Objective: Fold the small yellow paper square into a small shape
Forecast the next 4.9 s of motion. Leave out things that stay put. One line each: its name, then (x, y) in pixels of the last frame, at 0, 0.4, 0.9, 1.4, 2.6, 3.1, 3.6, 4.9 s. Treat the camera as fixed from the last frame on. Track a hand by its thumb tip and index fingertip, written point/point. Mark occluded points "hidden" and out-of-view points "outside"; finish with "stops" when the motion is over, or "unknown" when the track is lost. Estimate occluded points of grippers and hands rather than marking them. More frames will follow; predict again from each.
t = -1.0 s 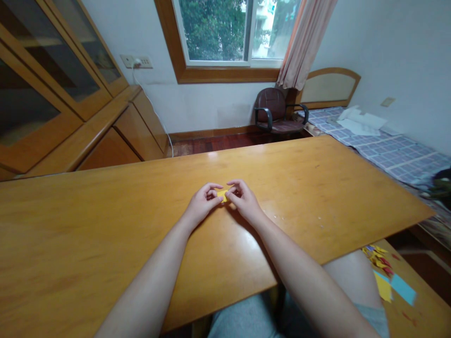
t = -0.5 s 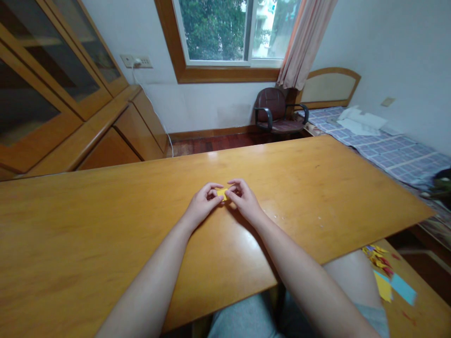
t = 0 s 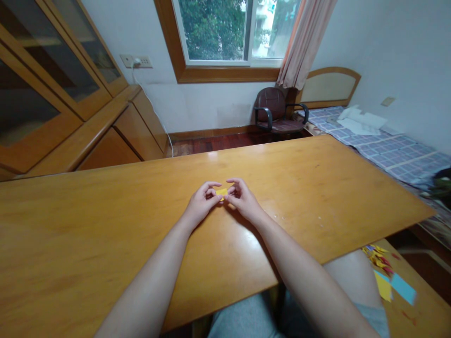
left hand: (222, 197)/(220, 187) (221, 195)/(219, 187) (223, 196)/(221, 189) (225, 199)/(221, 191) (221, 194)/(220, 196) stops
right hand: (225, 198)/(228, 184) (224, 199)/(228, 182) (225, 195)/(228, 183) (227, 193)/(230, 182) (225, 195)/(228, 184) (222, 198)/(226, 198) stops

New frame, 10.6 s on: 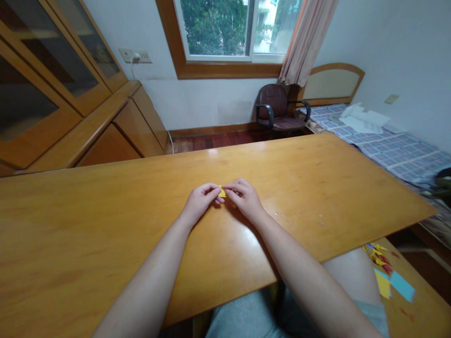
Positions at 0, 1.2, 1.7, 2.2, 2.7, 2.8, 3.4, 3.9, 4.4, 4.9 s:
right hand: (228, 191)/(222, 189) (226, 192)/(223, 187) (221, 193)/(227, 197) (222, 195)/(226, 199) (223, 192)/(227, 196) (224, 192)/(227, 196) (225, 190)/(226, 194) (227, 189)/(225, 190) stops

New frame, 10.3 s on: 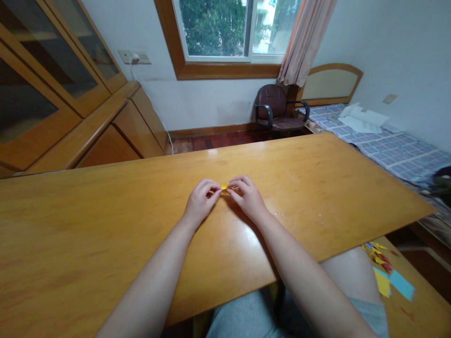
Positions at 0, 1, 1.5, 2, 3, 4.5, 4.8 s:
right hand: (230, 190)/(228, 189) (237, 184)/(236, 188) (232, 186)/(232, 189) (227, 191)/(227, 193) (229, 191)/(228, 192) (224, 197)/(226, 186) (223, 199)/(227, 186)

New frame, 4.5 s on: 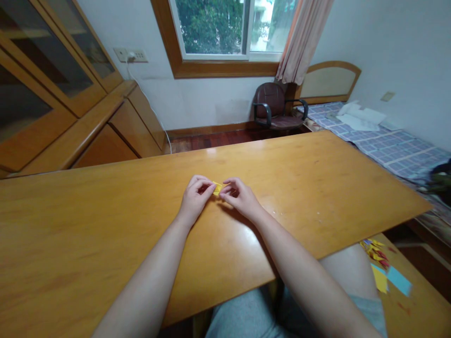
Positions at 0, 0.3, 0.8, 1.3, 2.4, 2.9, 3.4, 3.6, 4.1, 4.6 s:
left hand: (214, 185)/(214, 188) (216, 187)/(216, 190) (218, 189)/(216, 192) (219, 190)/(216, 186) (222, 193)/(219, 188) (219, 190)/(220, 190) (219, 191)/(219, 193) (217, 190)/(218, 191) (212, 184)/(212, 186) (220, 190)/(220, 192)
right hand: (222, 196)/(224, 185) (220, 198)/(224, 185) (225, 192)/(229, 183) (227, 189)/(230, 179) (225, 190)/(225, 191) (225, 191)/(224, 192) (224, 192)/(223, 193) (225, 191)/(225, 193) (230, 187)/(230, 185) (225, 191)/(224, 190)

